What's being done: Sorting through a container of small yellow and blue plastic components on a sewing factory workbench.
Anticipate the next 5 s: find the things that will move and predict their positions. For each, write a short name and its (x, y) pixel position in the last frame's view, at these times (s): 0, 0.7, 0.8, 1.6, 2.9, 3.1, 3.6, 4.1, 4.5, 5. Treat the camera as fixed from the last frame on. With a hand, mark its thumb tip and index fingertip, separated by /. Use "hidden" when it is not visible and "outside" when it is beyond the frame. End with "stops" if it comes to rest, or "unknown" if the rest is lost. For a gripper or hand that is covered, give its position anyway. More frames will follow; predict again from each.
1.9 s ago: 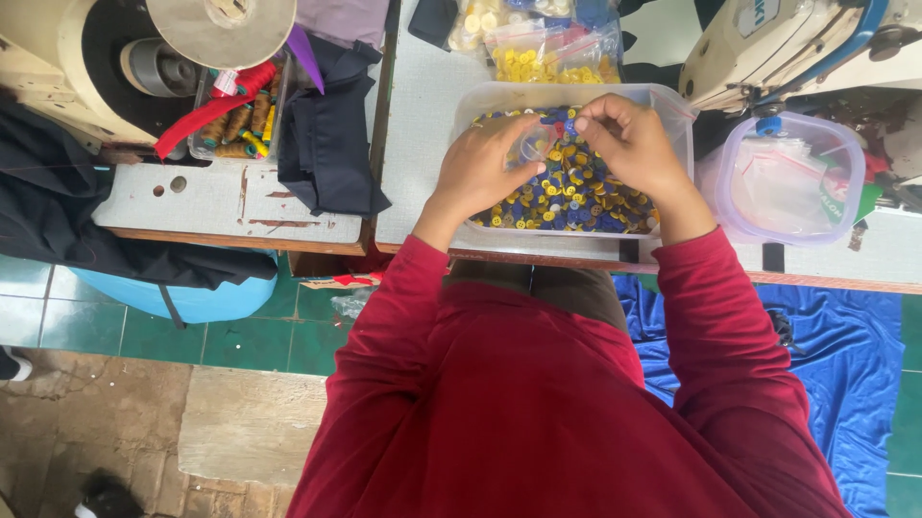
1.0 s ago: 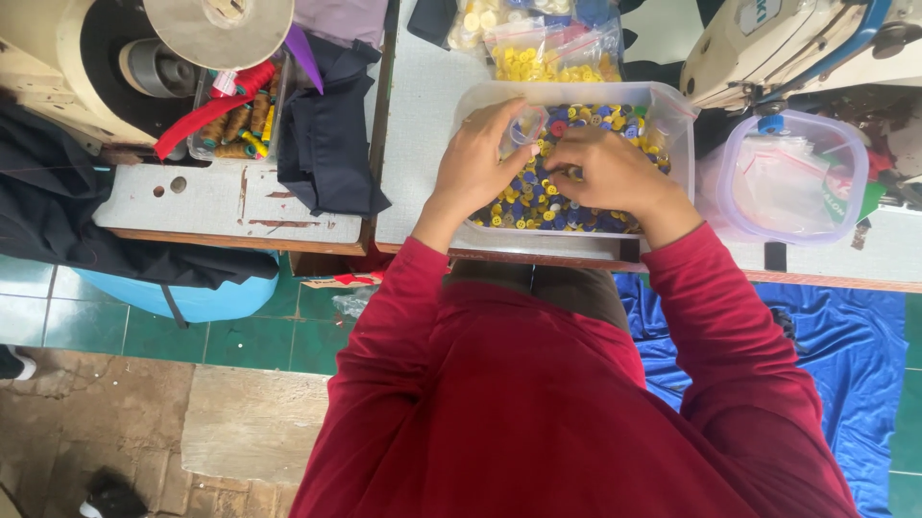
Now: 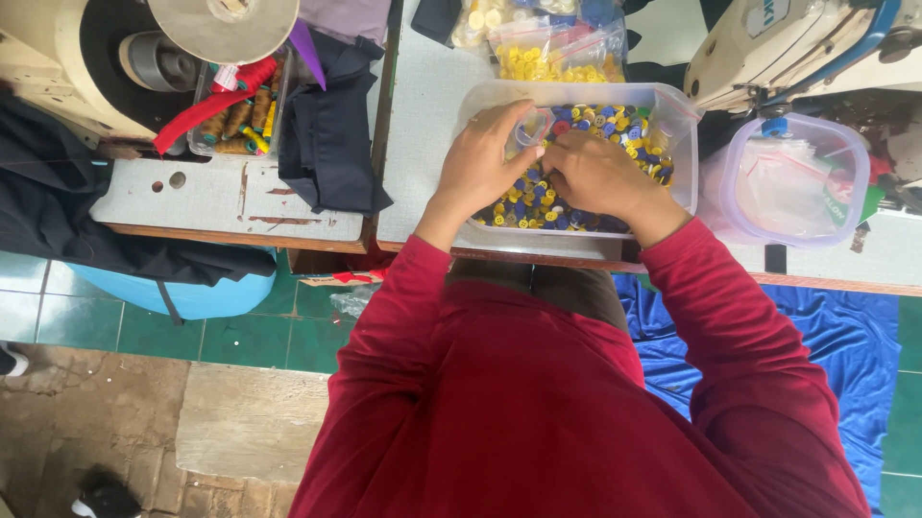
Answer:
small blue button: hidden hidden hidden hidden hidden hidden hidden (609, 123) (559, 115) hidden
left hand: (537, 151)/(532, 104) (544, 164)/(543, 123) (545, 164)/(544, 123) (537, 161)/(537, 115) stops
right hand: (554, 176)/(552, 170) (553, 136)/(547, 125) (556, 132)/(548, 120) (606, 144)/(607, 133) (621, 114)/(615, 113) (624, 105)/(624, 90) (616, 137)/(606, 133) (614, 117)/(607, 109) (558, 108)/(554, 102) (621, 122)/(607, 138)

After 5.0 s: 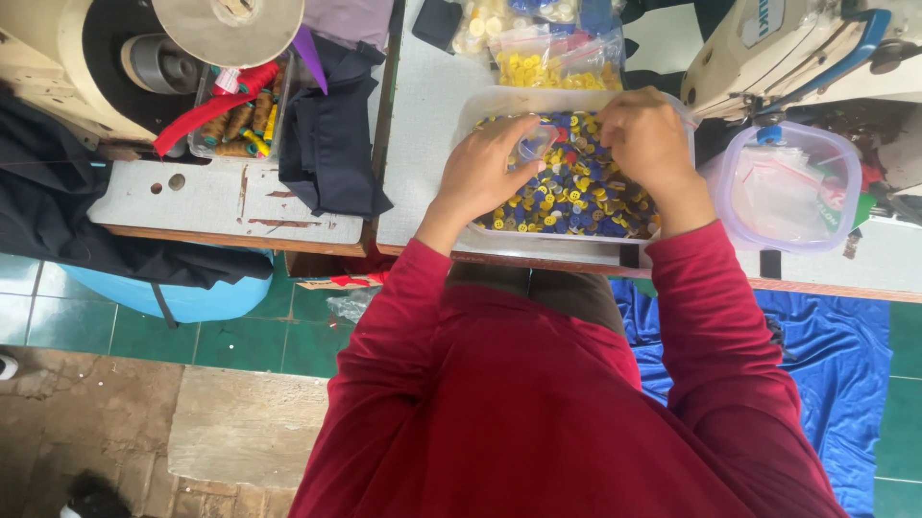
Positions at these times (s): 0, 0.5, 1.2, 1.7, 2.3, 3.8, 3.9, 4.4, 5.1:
right hand: (619, 128)/(606, 143) (591, 163)/(586, 153) (582, 158)/(577, 155) (569, 172)/(559, 168) (568, 160)/(585, 156) (596, 154)/(588, 150) (573, 138)/(570, 135) (587, 125)/(574, 128) (577, 162)/(568, 167)

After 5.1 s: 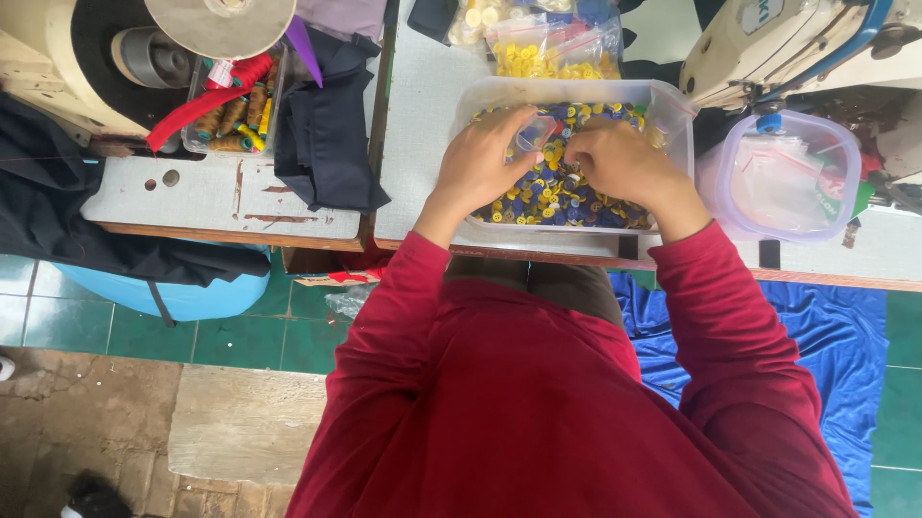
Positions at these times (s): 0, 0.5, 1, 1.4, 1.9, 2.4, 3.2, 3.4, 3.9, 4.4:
small clear plastic bag: (534, 134) (534, 135) (532, 136) (529, 136) (519, 119) (518, 118) (521, 119) (520, 118) (521, 118) (523, 125)
left hand: (536, 156)/(534, 113) (535, 158)/(534, 112) (538, 153)/(533, 113) (537, 152)/(534, 119) (528, 133)/(521, 96) (529, 132)/(520, 93) (527, 133)/(520, 94) (527, 134)/(520, 95) (528, 134)/(518, 95) (531, 141)/(523, 99)
right hand: (576, 154)/(566, 160) (568, 176)/(567, 171) (570, 139)/(574, 146) (541, 129)/(530, 121) (550, 176)/(547, 180) (564, 154)/(571, 168) (543, 193)/(522, 188) (543, 193)/(532, 195) (534, 170)/(507, 172) (553, 140)/(544, 132)

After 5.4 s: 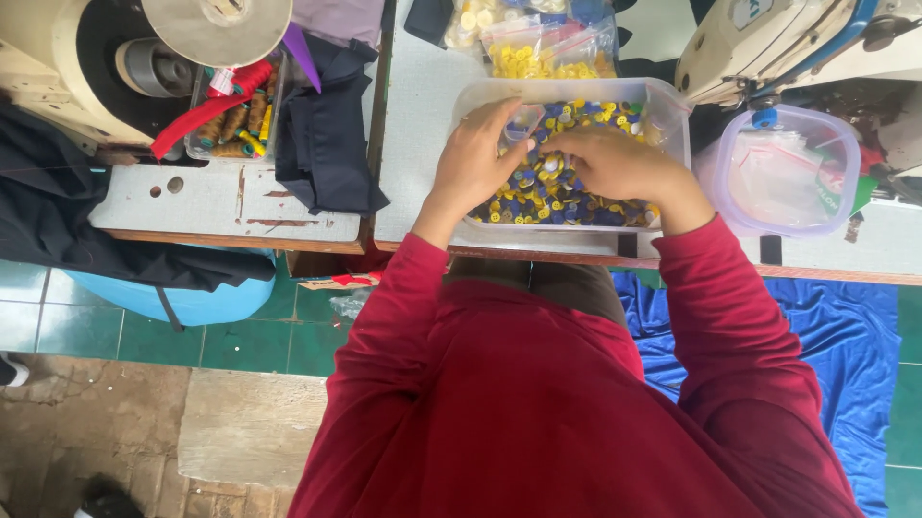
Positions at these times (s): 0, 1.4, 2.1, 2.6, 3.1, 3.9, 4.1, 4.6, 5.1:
small blue button: hidden hidden hidden hidden (563, 147) (531, 112) hidden hidden hidden
right hand: (575, 157)/(540, 146) (601, 147)/(599, 152) (542, 106)/(543, 104) (559, 149)/(551, 146) (565, 146)/(556, 144) (540, 107)/(533, 108) (576, 85)/(567, 83) (619, 143)/(619, 126) (614, 135)/(608, 129)

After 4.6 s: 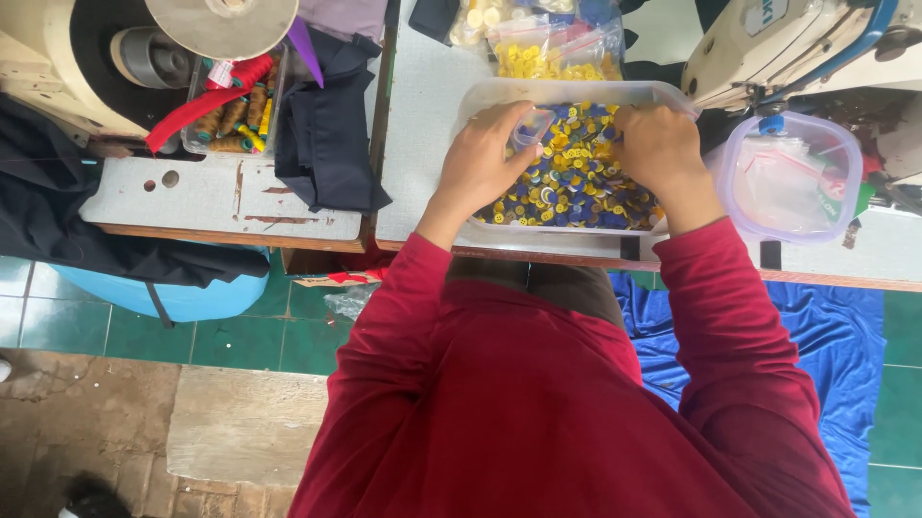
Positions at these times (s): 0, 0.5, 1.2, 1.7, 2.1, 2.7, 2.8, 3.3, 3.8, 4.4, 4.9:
right hand: (622, 145)/(622, 128) (617, 137)/(611, 131) (550, 118)/(546, 118) (586, 171)/(573, 178) (586, 150)/(570, 151) (568, 169)/(563, 166) (573, 155)/(567, 159) (567, 180)/(562, 169) (575, 165)/(577, 159) (581, 154)/(576, 157) (553, 105)/(541, 108)

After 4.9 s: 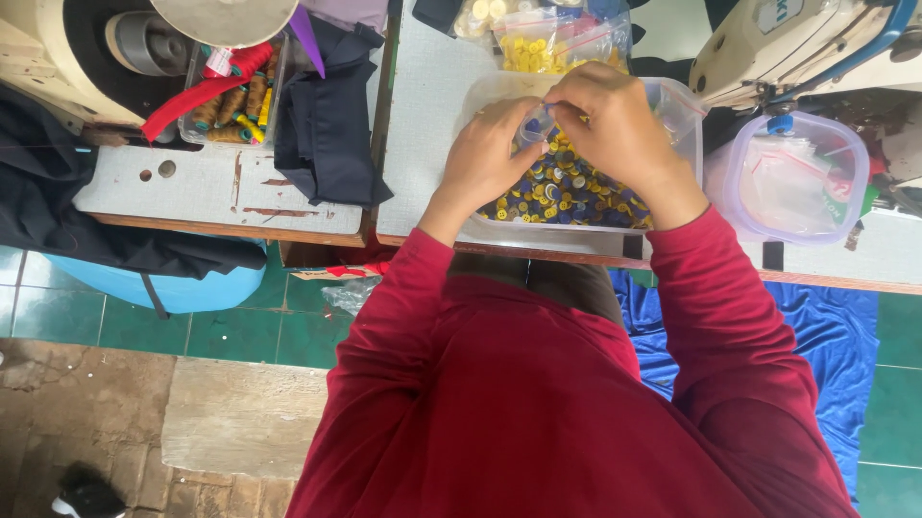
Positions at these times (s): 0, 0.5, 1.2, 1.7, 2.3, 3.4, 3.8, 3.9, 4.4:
right hand: (562, 100)/(550, 103) (551, 138)/(546, 134) (573, 169)/(566, 178) (556, 196)/(559, 191) (553, 123)/(554, 124) (663, 156)/(648, 171) (655, 180)/(639, 181) (655, 171)/(644, 179) (546, 124)/(542, 123)

